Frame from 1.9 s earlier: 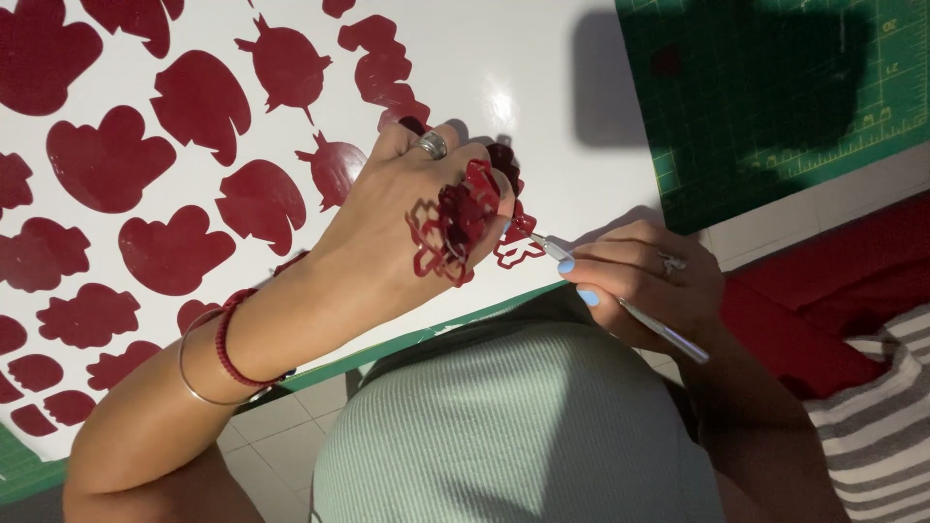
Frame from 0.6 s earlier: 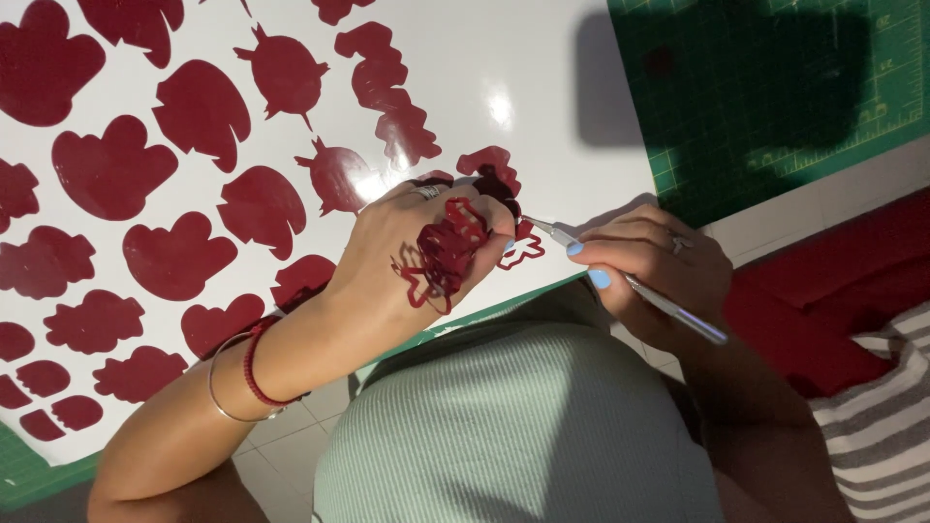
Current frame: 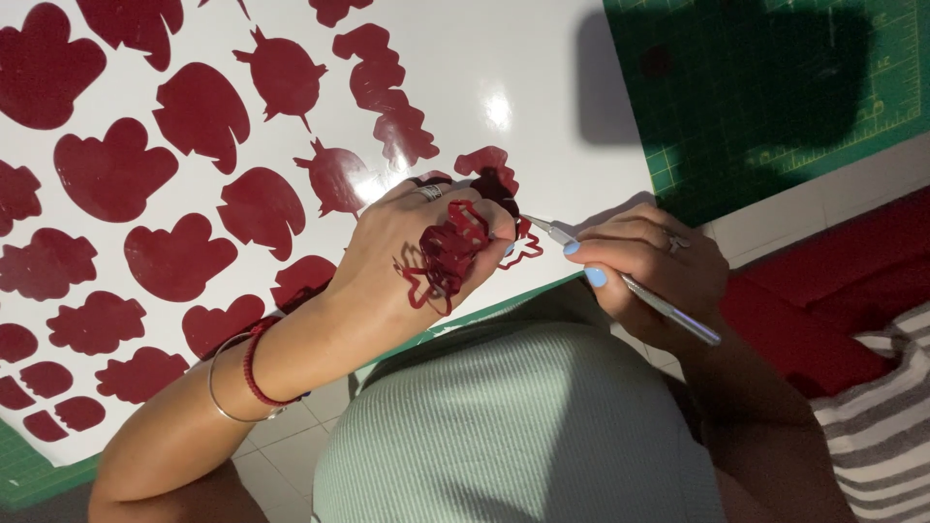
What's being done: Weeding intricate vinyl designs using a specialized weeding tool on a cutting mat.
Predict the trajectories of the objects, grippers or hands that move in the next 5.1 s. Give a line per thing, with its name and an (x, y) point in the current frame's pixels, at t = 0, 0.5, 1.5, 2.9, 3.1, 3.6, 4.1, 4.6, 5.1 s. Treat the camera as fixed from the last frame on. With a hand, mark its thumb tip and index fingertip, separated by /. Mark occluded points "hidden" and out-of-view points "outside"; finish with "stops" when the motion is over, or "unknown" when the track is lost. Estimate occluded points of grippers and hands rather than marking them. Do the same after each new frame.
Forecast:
silver weeding knife: (620, 279) (618, 300) (610, 305) (621, 298) (618, 299) (623, 292) (647, 262) (638, 260) (636, 261)
clump of red vinyl scraps: (446, 253) (443, 210) (482, 188) (452, 236) (460, 244) (465, 239) (447, 260) stops
left hand: (500, 236)/(501, 237) (490, 218)/(489, 241) (518, 204)/(509, 210) (491, 229)/(498, 234) (489, 226)/(489, 234) (530, 248)/(507, 228) (502, 227)/(503, 233) (502, 230)/(505, 234) (502, 226)/(502, 242)
right hand: (601, 253)/(581, 249) (592, 262)/(576, 279) (591, 291)/(568, 282) (602, 283)/(582, 275) (600, 275)/(578, 274) (605, 275)/(583, 262) (618, 243)/(588, 248) (600, 242)/(581, 244) (601, 243)/(580, 244)

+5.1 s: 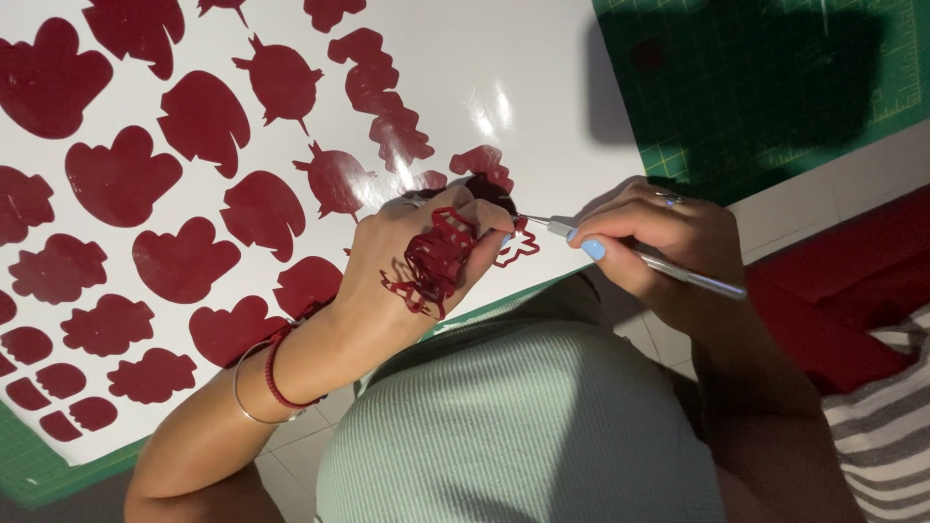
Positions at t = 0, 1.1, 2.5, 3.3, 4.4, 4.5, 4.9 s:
silver weeding knife: (631, 256) (630, 259) (628, 276) (631, 276) (625, 284) (624, 284) (634, 280)
clump of red vinyl scraps: (436, 259) (432, 261) (453, 221) (458, 232) stops
left hand: (496, 223)/(497, 239) (496, 227)/(502, 243) (502, 202)/(498, 207) (500, 207)/(504, 218) (504, 214)/(509, 221) (499, 226)/(508, 217) (497, 226)/(497, 226)
right hand: (595, 239)/(575, 239) (593, 240)/(574, 242) (587, 255)/(575, 258) (592, 254)/(576, 259) (585, 258)/(571, 262) (584, 259)/(570, 263) (605, 273)/(580, 261)

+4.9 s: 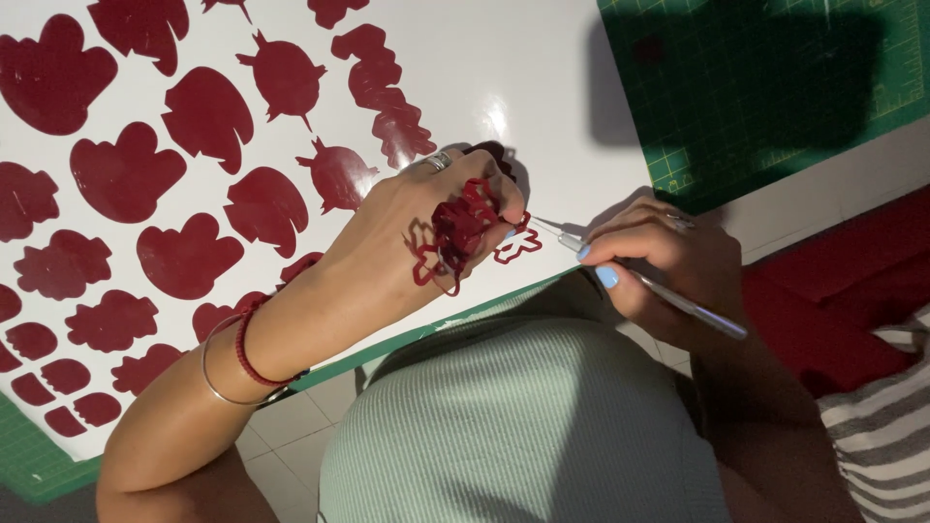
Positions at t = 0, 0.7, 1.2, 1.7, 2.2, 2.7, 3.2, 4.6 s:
silver weeding knife: (636, 276) (625, 276) (620, 280) (615, 284) (612, 283) (610, 287) (611, 290) (582, 308)
clump of red vinyl scraps: (458, 231) (463, 240) (469, 247) (482, 250) (477, 250) (473, 250) stops
left hand: (501, 222)/(501, 222) (513, 217)/(502, 226) (467, 230)/(510, 215) (484, 220)/(506, 216) (494, 223)/(514, 218) (495, 224)/(511, 221) (508, 222)/(507, 222) (524, 211)/(507, 219)
right hand: (608, 269)/(582, 258) (586, 253)/(571, 252) (585, 250)/(571, 255) (579, 251)/(569, 257) (577, 244)/(566, 254) (577, 250)/(565, 257) (583, 254)/(565, 261) (569, 280)/(557, 277)

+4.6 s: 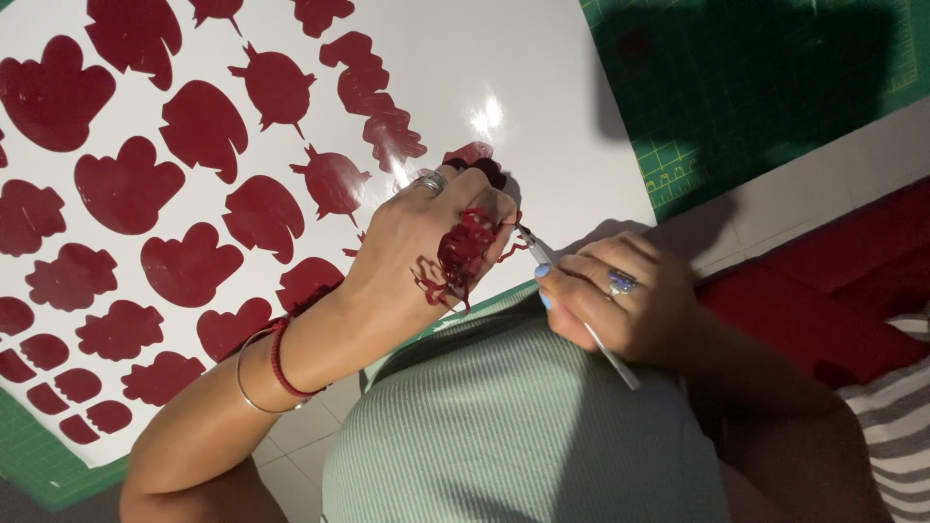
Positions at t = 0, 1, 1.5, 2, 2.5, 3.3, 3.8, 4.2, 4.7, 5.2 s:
silver weeding knife: (575, 305) (571, 304) (591, 315) (584, 310) stops
clump of red vinyl scraps: (461, 256) (439, 254) (439, 251) (441, 249) (441, 250) (435, 271) stops
left hand: (512, 211)/(497, 219) (494, 217)/(481, 217) (496, 218)/(477, 218) (492, 220)/(475, 217) (496, 222)/(483, 215) (493, 234)/(484, 234) (491, 242)/(473, 239) (493, 235)/(478, 241) (495, 236)/(477, 235) (495, 236)/(481, 233)
right hand: (562, 277)/(550, 275) (563, 280)/(548, 276) (578, 290)/(560, 283) (566, 282)/(557, 281) (575, 277)/(557, 280) (568, 270)/(553, 274) (565, 265)/(553, 269) (565, 274)/(554, 274) stops

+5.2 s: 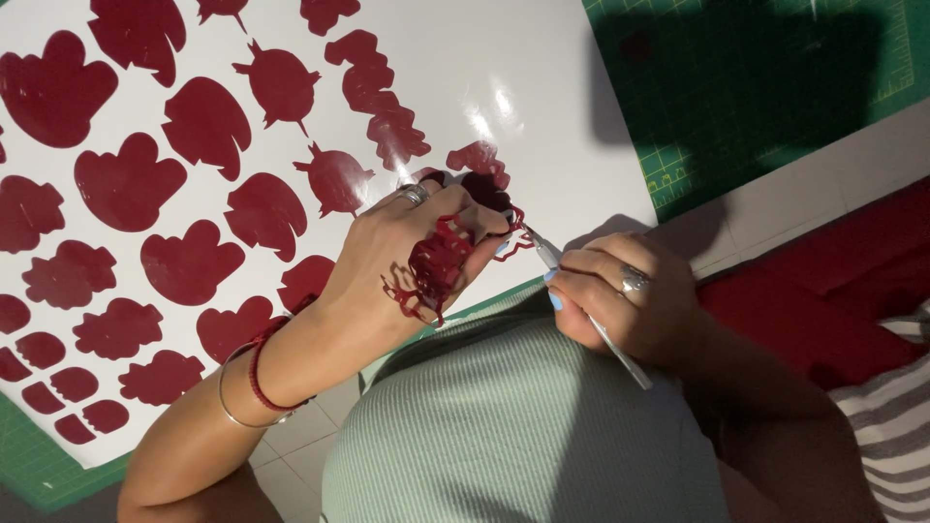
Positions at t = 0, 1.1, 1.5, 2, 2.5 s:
clump of red vinyl scraps: (434, 266) (428, 253) (421, 249) (427, 259) (419, 258)
left hand: (499, 235)/(485, 231) (486, 214)/(483, 226) (481, 214)/(460, 216) (480, 223)/(453, 235) (480, 220)/(458, 230)

